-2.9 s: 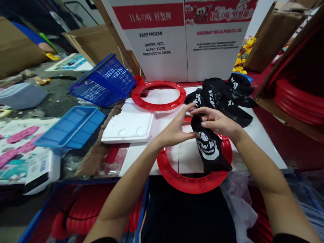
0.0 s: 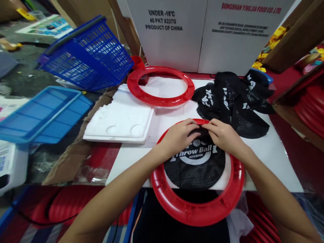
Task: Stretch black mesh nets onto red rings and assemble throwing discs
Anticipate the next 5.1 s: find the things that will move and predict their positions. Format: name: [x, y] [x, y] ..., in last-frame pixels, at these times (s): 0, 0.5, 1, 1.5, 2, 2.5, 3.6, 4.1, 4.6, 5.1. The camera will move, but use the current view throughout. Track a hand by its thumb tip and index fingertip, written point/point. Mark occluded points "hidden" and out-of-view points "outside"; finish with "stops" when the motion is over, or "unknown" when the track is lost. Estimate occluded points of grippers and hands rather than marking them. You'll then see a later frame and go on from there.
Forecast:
red plastic ring: [197, 172] [198, 172] [197, 173] [198, 173] [198, 173] [198, 171] [197, 166] [196, 165] [193, 157] [193, 152]
black mesh net with white logo: [195, 159] [195, 159] [196, 158] [196, 159] [197, 159] [197, 158] [196, 155] [195, 154] [191, 150] [192, 148]
left hand: [198, 132]/[201, 129] [192, 128]/[200, 125] [190, 131]/[198, 126] [187, 132]/[197, 127] [190, 131]/[198, 125] [188, 130]/[197, 126] [188, 133]/[194, 129] [195, 172]/[196, 173] [192, 177]/[199, 177] [190, 188]/[195, 191]
right hand: [210, 130]/[200, 127] [209, 129]/[201, 127] [211, 129]/[203, 131] [211, 129]/[201, 127] [210, 129]/[200, 123] [211, 129]/[202, 126] [216, 146]/[207, 140] [201, 178]/[198, 170] [204, 177]/[197, 180] [206, 186]/[200, 192]

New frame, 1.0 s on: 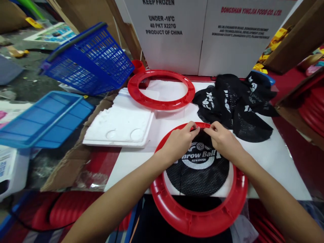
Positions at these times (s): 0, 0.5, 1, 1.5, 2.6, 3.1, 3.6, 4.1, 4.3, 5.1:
red plastic ring: [198, 179] [199, 180] [199, 180] [200, 177] [198, 171] [197, 171] [193, 163] [194, 157] [194, 157] [202, 198]
black mesh net with white logo: [197, 163] [197, 164] [198, 164] [198, 163] [197, 161] [196, 160] [192, 156] [193, 153] [193, 153] [201, 183]
left hand: [191, 135]/[199, 130] [188, 136]/[198, 131] [191, 135]/[199, 129] [188, 134]/[198, 130] [189, 138]/[195, 133] [196, 178]/[197, 179] [193, 184]/[200, 184] [191, 195]/[196, 199] [190, 195]/[197, 199] [185, 176]/[195, 172]
right hand: [213, 133]/[204, 135] [212, 133]/[202, 131] [211, 132]/[201, 127] [212, 132]/[203, 130] [217, 151]/[208, 145] [203, 185]/[199, 177] [205, 184]/[198, 187] [207, 194]/[201, 200] [209, 194]/[203, 200] [192, 225]/[192, 227]

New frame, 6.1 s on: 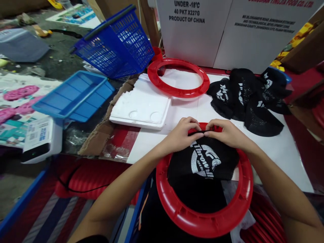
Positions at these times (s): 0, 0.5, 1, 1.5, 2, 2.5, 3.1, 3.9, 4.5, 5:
red plastic ring: [205, 180] [204, 179] [204, 179] [216, 163] [203, 180] [204, 178] [204, 177] [204, 175] [204, 176] [210, 177]
black mesh net with white logo: [202, 162] [203, 161] [203, 161] [212, 158] [203, 177] [204, 174] [204, 172] [205, 168] [205, 169] [210, 170]
left hand: [203, 135]/[201, 135] [200, 131]/[201, 131] [199, 131]/[202, 132] [186, 162]/[181, 164] [213, 144]/[214, 142] [212, 132]/[211, 133] [212, 139]/[212, 139] [208, 126]/[210, 130] [208, 131]/[208, 131] [201, 140]/[199, 136]
right hand: [205, 134]/[207, 134] [205, 128]/[206, 131] [204, 126]/[205, 129] [229, 147]/[227, 144] [218, 145]/[215, 142] [215, 130]/[215, 133] [215, 138]/[214, 138] [214, 127]/[213, 130] [219, 128]/[216, 131] [213, 136]/[212, 136]

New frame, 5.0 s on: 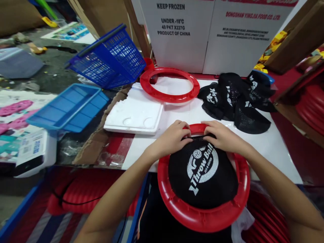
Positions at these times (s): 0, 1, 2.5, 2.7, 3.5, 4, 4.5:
red plastic ring: [204, 177] [204, 181] [203, 180] [204, 183] [205, 177] [204, 172] [202, 172]
left hand: [193, 141]/[191, 138] [189, 135]/[190, 134] [192, 134]/[196, 135] [194, 136]/[198, 138] [184, 138]/[183, 136] [201, 144]/[200, 136] [197, 141]/[193, 139]
right hand: [204, 137]/[204, 137] [210, 135]/[211, 138] [202, 131]/[203, 135] [203, 134]/[203, 137] [215, 135]/[216, 136] [215, 149]/[217, 148] [222, 137]/[224, 138]

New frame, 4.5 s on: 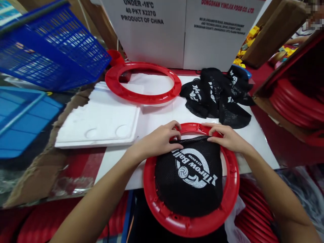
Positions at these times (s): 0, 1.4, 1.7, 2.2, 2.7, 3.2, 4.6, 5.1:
red plastic ring: [191, 179] [194, 172] [193, 173] [193, 174] [194, 176] [192, 177] [191, 179] [199, 161]
black mesh net with white logo: [190, 174] [190, 167] [189, 167] [189, 168] [189, 170] [187, 169] [186, 171] [197, 158]
left hand: [183, 146]/[179, 143] [173, 128]/[175, 130] [175, 130]/[177, 131] [183, 138]/[183, 137] [177, 129]/[178, 132] [182, 128]/[184, 130] [177, 131]/[181, 133] [174, 142]/[170, 136]
right hand: [208, 138]/[211, 138] [197, 137]/[193, 134] [200, 131]/[202, 132] [202, 128]/[203, 130] [194, 130]/[194, 133] [190, 127]/[189, 128] [191, 128]/[191, 130] [213, 151]/[212, 144]

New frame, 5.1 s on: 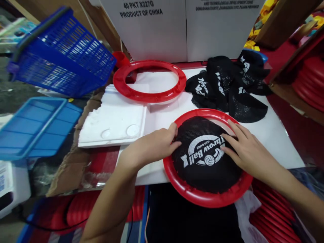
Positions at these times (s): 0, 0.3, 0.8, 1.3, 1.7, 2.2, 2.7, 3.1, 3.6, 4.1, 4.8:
red plastic ring: [208, 158] [201, 165] [205, 175] [206, 175] [208, 173] [208, 175] [209, 177] [208, 175] [206, 173] [208, 177] [209, 180]
black mesh net with white logo: [206, 155] [200, 163] [206, 173] [206, 172] [208, 170] [208, 173] [208, 173] [207, 171] [205, 169] [207, 173] [207, 175]
left hand: [181, 139]/[177, 133] [195, 139]/[196, 129] [190, 141]/[188, 140] [185, 129]/[186, 131] [186, 129]/[188, 130] [195, 148]/[188, 142] [189, 133]/[186, 134] [189, 130]/[186, 130] [184, 129]/[188, 130] [197, 136]/[200, 135] [195, 129]/[197, 127]
right hand: [223, 148]/[221, 140] [216, 145]/[213, 136] [226, 136]/[226, 137] [226, 129]/[223, 134] [227, 129]/[225, 133] [216, 139]/[211, 136] [218, 132]/[220, 132] [219, 127]/[218, 131] [214, 137]/[206, 134] [211, 132]/[207, 132] [210, 132]/[211, 135]

